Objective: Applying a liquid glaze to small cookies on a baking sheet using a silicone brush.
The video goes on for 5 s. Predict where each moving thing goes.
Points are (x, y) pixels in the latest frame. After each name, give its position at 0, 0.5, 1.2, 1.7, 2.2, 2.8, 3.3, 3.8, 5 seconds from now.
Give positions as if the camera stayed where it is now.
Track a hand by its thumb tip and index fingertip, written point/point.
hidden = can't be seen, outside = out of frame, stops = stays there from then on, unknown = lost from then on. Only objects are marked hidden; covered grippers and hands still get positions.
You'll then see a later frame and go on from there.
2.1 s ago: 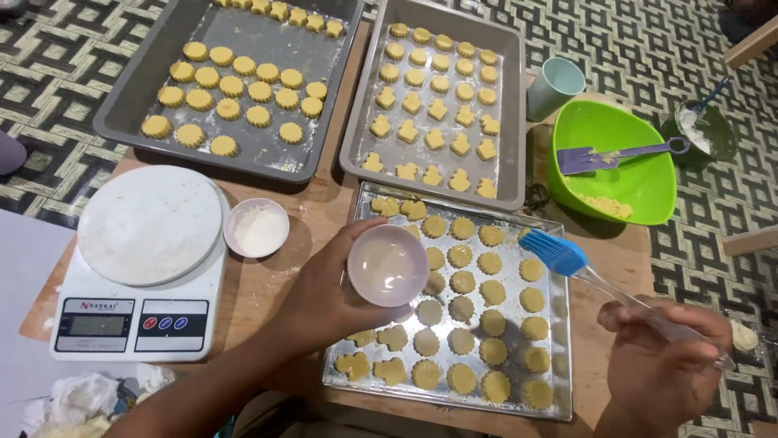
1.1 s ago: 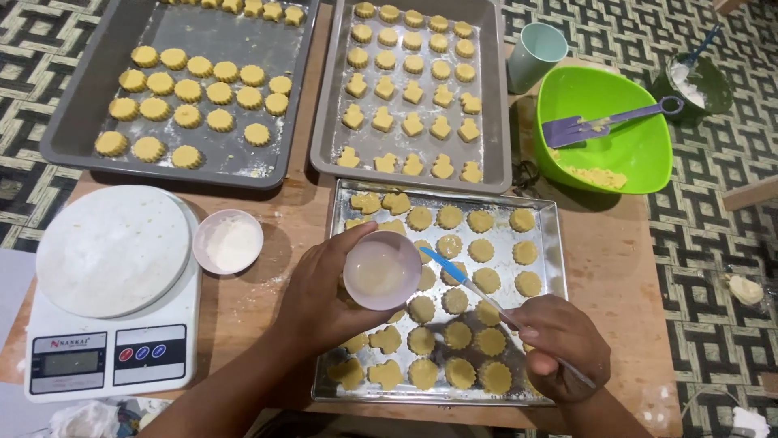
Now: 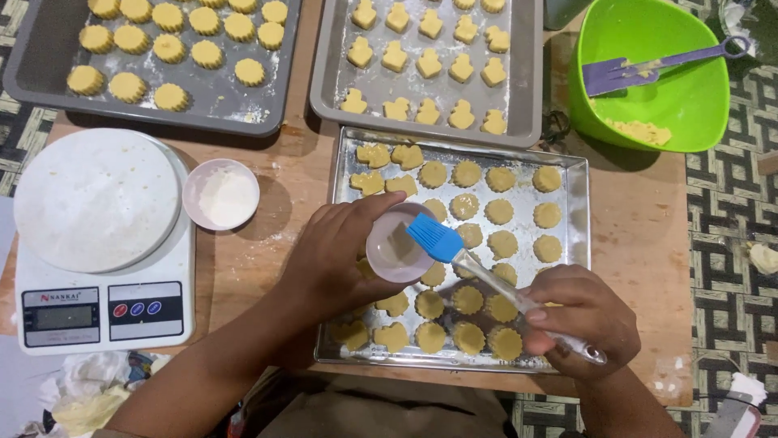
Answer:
small pink bowl of glaze: (401, 243) (406, 244) (406, 245) (400, 234) (401, 238) (407, 247) (406, 244) (369, 208) (376, 212)
blue silicone brush with clear handle: (501, 286) (499, 293) (498, 295) (562, 263) (552, 258) (499, 272) (524, 261) (478, 311) (463, 327)
left hand: (414, 285)/(401, 197) (414, 287)/(400, 200) (413, 289)/(402, 201) (411, 278)/(390, 191) (411, 286)/(393, 193) (412, 297)/(403, 203) (412, 296)/(403, 199) (401, 255)/(347, 165) (405, 257)/(356, 167)
right hand: (527, 342)/(536, 316) (535, 333)/(530, 312) (531, 329)/(526, 310) (637, 274)/(624, 268) (628, 274)/(615, 265) (543, 314)/(536, 297) (585, 294)/(573, 280) (514, 292)/(501, 296) (492, 319)/(479, 319)

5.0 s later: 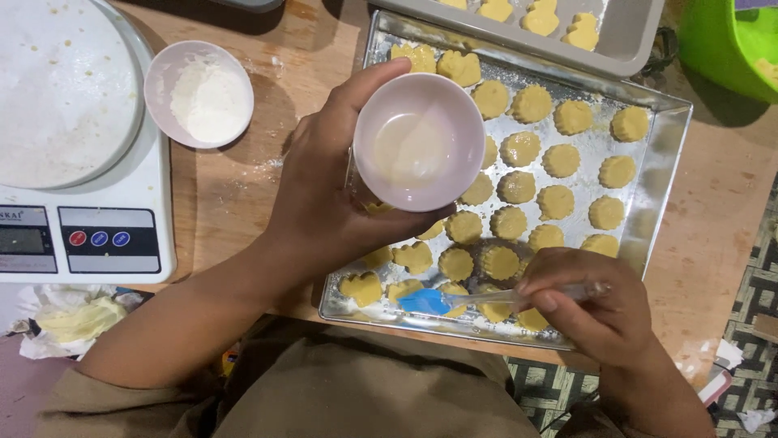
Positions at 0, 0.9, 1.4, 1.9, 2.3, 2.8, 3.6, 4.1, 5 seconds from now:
blue silicone brush with clear handle: (501, 297) (509, 284) (509, 299) (510, 299) (526, 294) (507, 289) (520, 276) (513, 283) (521, 269)
right hand: (540, 293)/(524, 290) (554, 284)/(534, 280) (556, 323)/(541, 312) (562, 317)/(555, 311) (590, 291)/(576, 290) (565, 281)/(544, 280) (590, 257)/(569, 269) (583, 272)/(559, 277) (596, 254)/(572, 260)

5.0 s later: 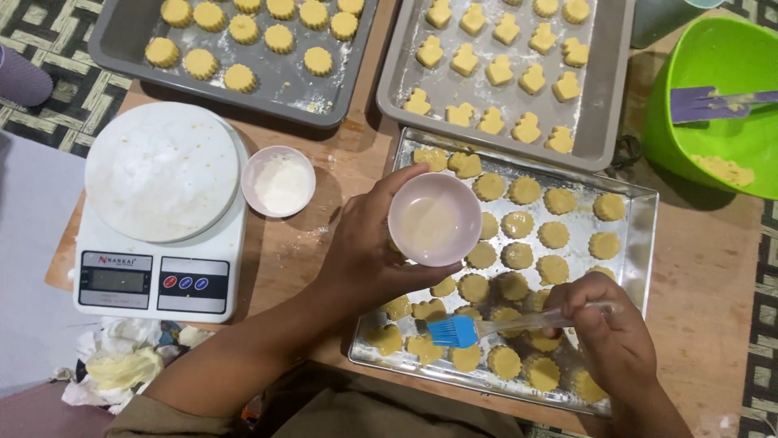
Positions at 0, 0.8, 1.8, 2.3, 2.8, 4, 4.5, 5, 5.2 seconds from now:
small pink bowl of glaze: (434, 219) (433, 217) (415, 188) (409, 181) (411, 185) (414, 188) stops
blue silicone brush with clear handle: (523, 322) (494, 349) (506, 334) (510, 339) (501, 338) (498, 337) (520, 328) (518, 329) (497, 347)
left hand: (452, 275)/(422, 172) (456, 267)/(417, 169) (440, 236)/(397, 146) (436, 230)/(391, 142) (437, 234)/(395, 142) (438, 235)/(396, 143) (442, 236)/(399, 145) stops
right hand: (582, 308)/(566, 315) (545, 343)/(523, 346) (552, 320)/(528, 328) (556, 323)/(531, 334) (543, 326)/(522, 336) (550, 329)/(526, 338) (573, 308)/(556, 323) (566, 303)/(548, 319) (546, 329)/(526, 341)

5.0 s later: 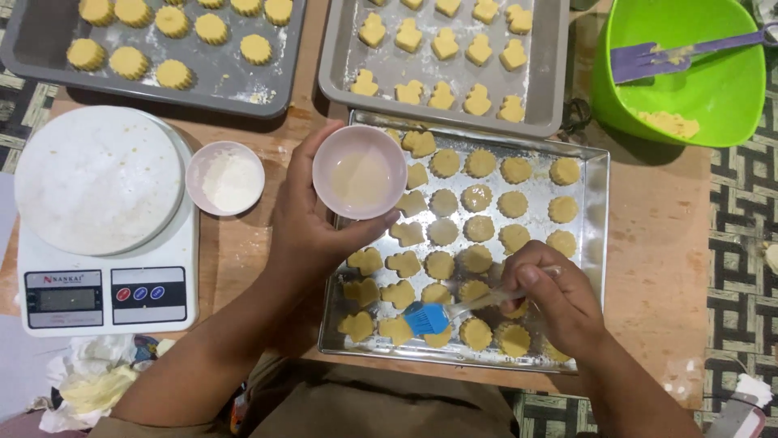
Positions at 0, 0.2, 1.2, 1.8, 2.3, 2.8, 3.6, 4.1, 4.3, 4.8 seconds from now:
small pink bowl of glaze: (360, 172) (360, 173) (363, 176) (365, 177) (372, 182) (386, 198) (391, 205) (394, 207) (399, 213) (406, 222)
blue silicone brush with clear handle: (481, 302) (461, 322) (481, 316) (477, 312) (523, 284) (525, 229) (502, 250) (509, 260) (499, 265) (495, 266)
left hand: (392, 220)/(340, 129) (392, 222)/(340, 130) (395, 224)/(345, 133) (396, 226)/(347, 134) (399, 230)/(355, 137) (410, 249)/(374, 156) (416, 253)/(381, 159) (413, 253)/(388, 163) (417, 262)/(394, 168) (419, 275)/(407, 179)
right hand: (524, 272)/(509, 289) (505, 298)/(489, 312) (535, 285)/(520, 302) (525, 284)/(510, 300) (625, 247)/(580, 264) (645, 247)/(589, 238) (535, 305)/(524, 282) (539, 308)/(539, 288) (524, 307)/(522, 289) (522, 300)/(520, 283)

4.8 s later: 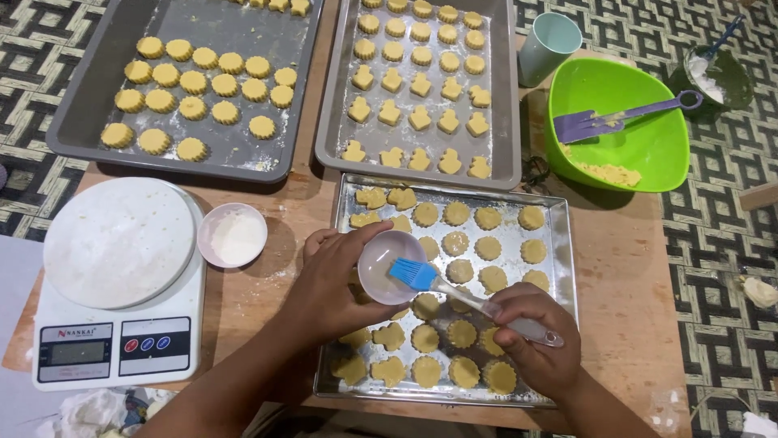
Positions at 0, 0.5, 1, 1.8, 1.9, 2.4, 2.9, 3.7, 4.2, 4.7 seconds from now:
small pink bowl of glaze: (393, 266) (394, 269) (394, 269) (396, 270) (396, 269) (389, 262) (391, 263) (392, 263) (394, 267) (355, 233)
blue silicone brush with clear handle: (474, 303) (473, 304) (472, 306) (471, 306) (471, 306) (470, 293) (463, 296) (466, 301) (478, 305) (525, 268)
left hand: (406, 314)/(392, 229) (408, 314)/(392, 231) (408, 315)/(394, 231) (407, 314)/(395, 231) (407, 315)/(395, 232) (406, 309)/(387, 226) (406, 311)/(390, 227) (407, 310)/(390, 227) (406, 314)/(389, 229) (387, 272)/(335, 198)
right hand: (500, 333)/(498, 317) (496, 334)/(496, 319) (496, 334)/(494, 319) (492, 335)/(493, 320) (493, 335)/(493, 320) (491, 335)/(485, 328) (477, 340)/(476, 328) (477, 346)/(480, 333) (497, 345)/(497, 338) (588, 276)/(573, 276)

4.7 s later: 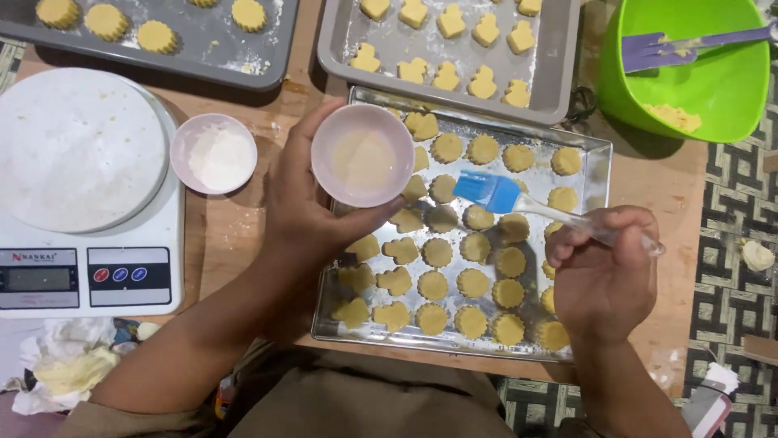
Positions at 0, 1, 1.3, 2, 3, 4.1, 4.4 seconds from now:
small pink bowl of glaze: (362, 156) (331, 123) (330, 127) stops
blue silicone brush with clear handle: (554, 214) (476, 269) (472, 275) (488, 267) (482, 280) (463, 291) (477, 288)
left hand: (399, 207)/(339, 108) (373, 170)/(293, 74) (373, 176)/(294, 78) (372, 180)/(299, 78) stops
right hand: (630, 229)/(611, 227) (514, 256)/(498, 263) (520, 271)/(505, 273) (531, 265)/(513, 267) (525, 287)/(503, 283) (500, 307)/(481, 299) (518, 301)/(497, 294)

